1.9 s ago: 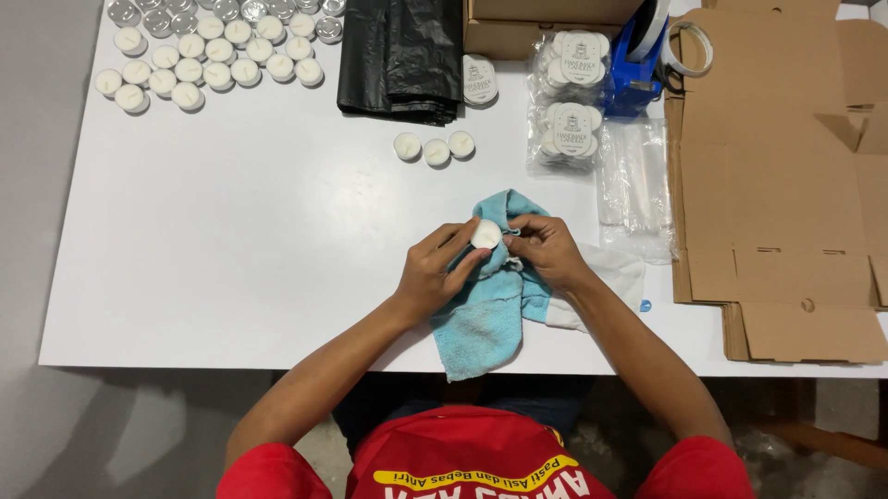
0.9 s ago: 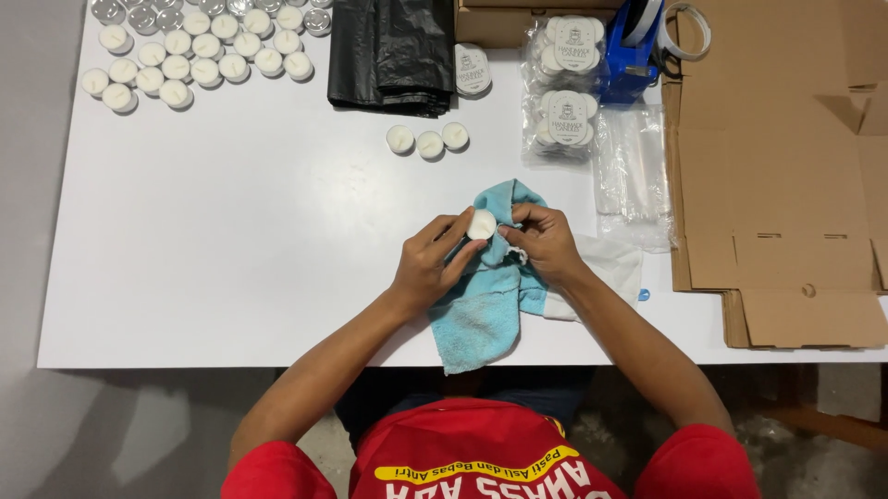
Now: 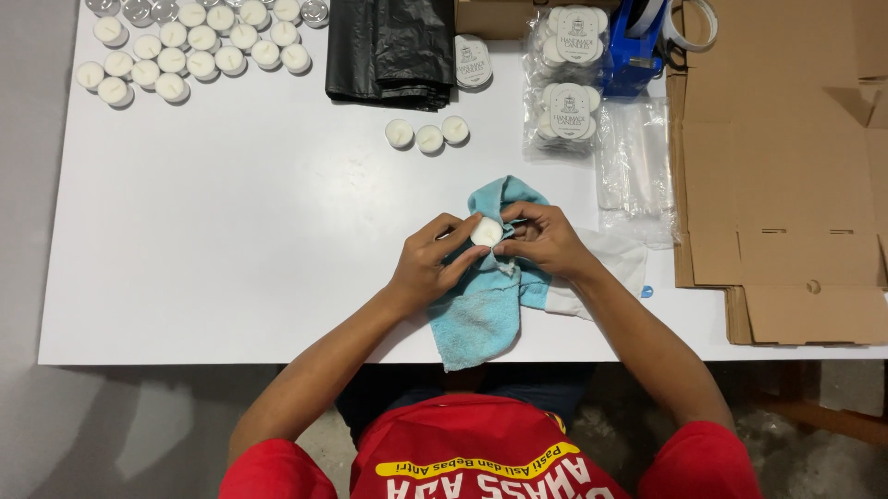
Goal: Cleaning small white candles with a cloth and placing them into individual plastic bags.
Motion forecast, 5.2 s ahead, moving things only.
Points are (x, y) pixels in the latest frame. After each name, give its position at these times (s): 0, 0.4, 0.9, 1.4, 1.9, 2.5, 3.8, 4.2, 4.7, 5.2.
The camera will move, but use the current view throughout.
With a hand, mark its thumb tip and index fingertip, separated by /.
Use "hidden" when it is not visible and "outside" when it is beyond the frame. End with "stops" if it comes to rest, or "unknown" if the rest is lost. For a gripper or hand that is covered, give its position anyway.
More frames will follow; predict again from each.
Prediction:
blue and white cloth: (495, 283) (494, 282) (494, 278) (493, 276) (510, 286) outside (782, 216) stops
white tealight candle: (486, 231) (475, 216) (394, 161) stops
small clear plastic bag: hidden hidden hidden hidden hidden hidden (639, 171) (640, 176) (648, 177) (723, 272)
left hand: (484, 246)/(481, 211) (476, 230)/(467, 196) (399, 172)/(380, 154) (383, 159)/(351, 141) (340, 164)/(331, 144) (332, 166)/(326, 149) (350, 172)/(349, 155) stops
right hand: (498, 250)/(499, 222) (503, 227)/(507, 213) (494, 230)/(497, 228) (472, 274)/(460, 232) (484, 299)/(502, 269) outside (658, 211)/(658, 213) (658, 218)/(660, 233) (654, 231)/(656, 228) (779, 290)/(780, 284)

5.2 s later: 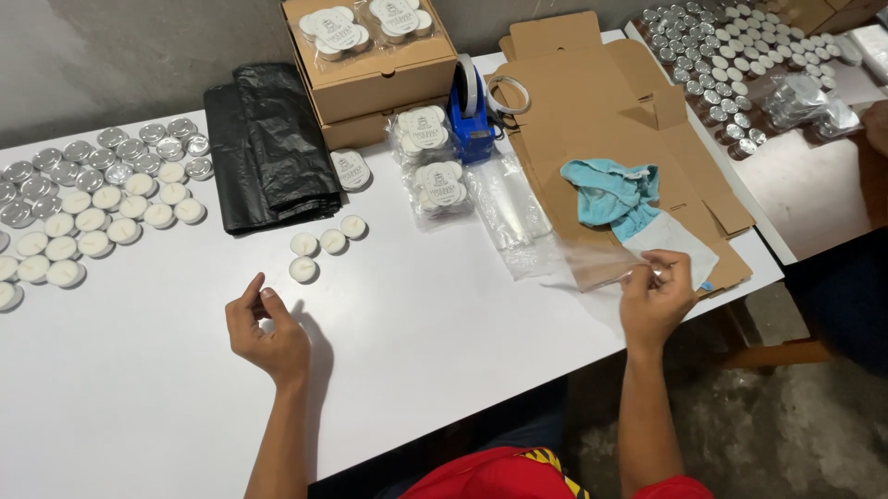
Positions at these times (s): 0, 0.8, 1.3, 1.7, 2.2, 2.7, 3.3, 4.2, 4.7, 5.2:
white tealight candle: (333, 241) (333, 241) (333, 241) (333, 241) (333, 241) (333, 241) (333, 241) (337, 239) (377, 205) (359, 253)
white tealight candle: (354, 227) (354, 227) (354, 227) (354, 226) (355, 223) (362, 227) (356, 277) (299, 283) (312, 286) (334, 289)
small clear plastic bag: (599, 266) (385, 303) (340, 271) (311, 269) (325, 274) (341, 281) (359, 283) (303, 254) (318, 262) (346, 268)
left hand: (263, 294)/(259, 278) (353, 298)/(362, 270) (271, 291)/(306, 252) (273, 273)/(280, 264) (287, 268)/(297, 263) (302, 274)/(311, 267) (301, 277)/(333, 257) (262, 277)/(279, 256) (278, 278)/(296, 258) (309, 280)/(322, 259)
right hand: (643, 265)/(641, 260) (402, 301)/(408, 276) (360, 236)/(376, 220) (328, 232)/(338, 226) (356, 237)/(360, 219) (370, 248)/(361, 221) (366, 273)/(341, 250) (345, 264)/(340, 225) (381, 225)/(375, 194) (373, 265)/(350, 238)

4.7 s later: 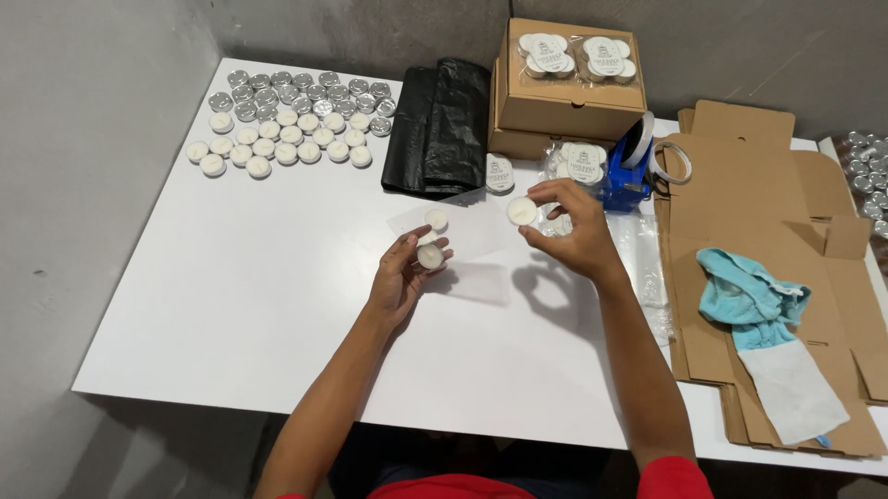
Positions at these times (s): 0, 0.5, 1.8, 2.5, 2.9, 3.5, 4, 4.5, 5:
white tealight candle: (427, 238) (427, 238) hidden (433, 238) (506, 203) (494, 247) (472, 269) (449, 256) (403, 224)
white tealight candle: (522, 211) (489, 245) (397, 223) (369, 217) (413, 234) (438, 249) (438, 252) (414, 247) (366, 225)
white tealight candle: (430, 256) (447, 268) (410, 245) (391, 235) (427, 257) (445, 273) (446, 275) (432, 266) (390, 241)
small clear plastic bag: (444, 238) (465, 254) (423, 214) (395, 205) (441, 232) (465, 252) (466, 255) (440, 237) (395, 212)
left hand: (411, 237)/(429, 228) (434, 249)/(449, 237) (391, 231)/(408, 215) (370, 220)/(380, 206) (409, 235)/(423, 224) (436, 256)/(446, 239) (440, 259)/(450, 242) (421, 250)/(431, 231) (374, 222)/(380, 203)
right hand: (521, 229)/(528, 200) (499, 260)/(490, 228) (517, 211)/(508, 205) (425, 249)/(446, 233) (502, 220)/(510, 191) (503, 264)/(490, 240) (506, 248)/(492, 249) (501, 209)/(489, 197) (427, 232)/(447, 216)

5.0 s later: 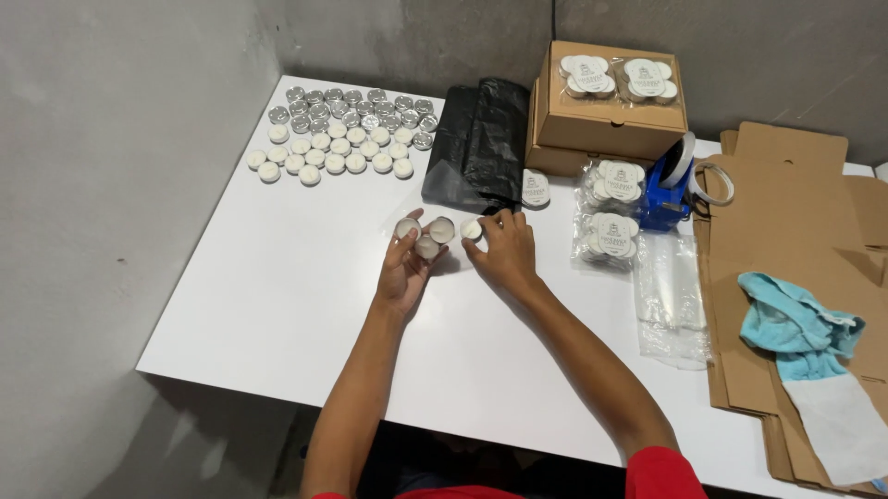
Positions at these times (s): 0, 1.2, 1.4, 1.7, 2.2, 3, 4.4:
white tealight candle: (441, 230) (490, 271) (494, 275) (497, 275) (493, 275) (494, 266) (520, 304)
white tealight candle: (472, 229) (525, 251) (524, 239) (505, 256) (483, 251) (502, 247) (521, 283)
white tealight candle: (407, 230) (458, 255) (462, 257) (465, 261) (460, 261) (476, 239) (496, 281)
white tealight candle: (427, 247) (468, 278) (472, 281) (475, 283) (470, 281) (469, 261) (495, 304)
small clear plastic bag: (434, 219) (488, 257) (489, 255) (489, 259) (482, 259) (486, 238) (510, 278)
left hand: (415, 228)/(420, 211) (465, 258)/(476, 240) (473, 260)/(482, 242) (481, 267)/(488, 246) (483, 262)/(485, 246) (457, 247)/(461, 231) (486, 262)/(511, 255)
right hand: (463, 240)/(482, 226) (530, 265)/(522, 236) (528, 257)/(527, 228) (514, 267)/(500, 237) (507, 258)/(501, 250) (511, 224)/(510, 216) (551, 187)/(560, 180)

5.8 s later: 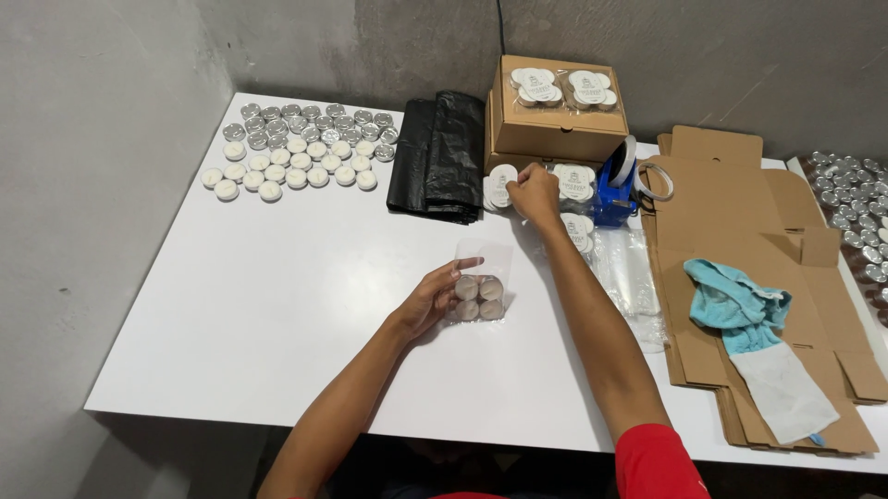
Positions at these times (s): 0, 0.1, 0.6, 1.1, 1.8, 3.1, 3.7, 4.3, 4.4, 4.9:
white printed label card: (502, 184) (501, 186) (497, 186) (504, 200) (500, 221) (487, 286) (485, 298) (488, 299) (490, 300) (497, 296)
left hand: (460, 273)/(480, 259) (460, 273)/(481, 258) (459, 274)/(479, 258) (462, 283)/(481, 259) (458, 297)/(484, 263) (456, 301)/(476, 269) (457, 299)/(478, 267) (464, 297)/(487, 262) (470, 299)/(486, 262) (468, 281)/(486, 264)
right hand: (515, 186)/(519, 184) (515, 189)/(519, 176) (508, 193)/(512, 184) (516, 212)/(509, 167) (503, 219)/(499, 200) (487, 266)/(479, 267) (488, 280)/(481, 275) (490, 245)/(497, 265) (508, 228)/(507, 230) (505, 275)/(498, 271)

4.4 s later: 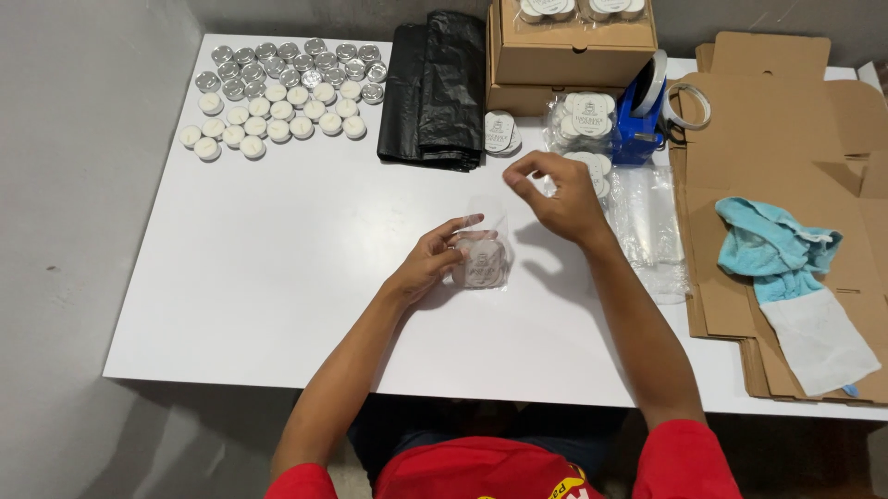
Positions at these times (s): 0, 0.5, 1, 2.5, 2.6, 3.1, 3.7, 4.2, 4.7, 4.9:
small clear plastic bag: (481, 251) (491, 247) (501, 245) (506, 252) (506, 253) (503, 257) (504, 266) (502, 261) (498, 258) (480, 241)
white printed label card: (483, 262) (492, 255) (500, 255) hidden hidden hidden hidden (505, 260) (501, 256) (484, 235)
left hand: (466, 257)/(485, 215) (465, 237)/(486, 216) (474, 239)/(481, 236) (473, 250)/(471, 265) (473, 252)/(469, 265) (467, 255)/(464, 267) (486, 275)/(489, 258) (494, 254)/(491, 244) (498, 262)/(486, 243) (477, 247)/(466, 233)
right hand: (504, 177)/(505, 178) (505, 228)/(499, 224) (519, 236)/(517, 236) (536, 245)/(544, 263) (536, 246)/(544, 262) (517, 275)/(527, 256) (510, 277)/(514, 251) (511, 254)/(514, 244) (513, 256)/(518, 237) (585, 194)/(590, 182)

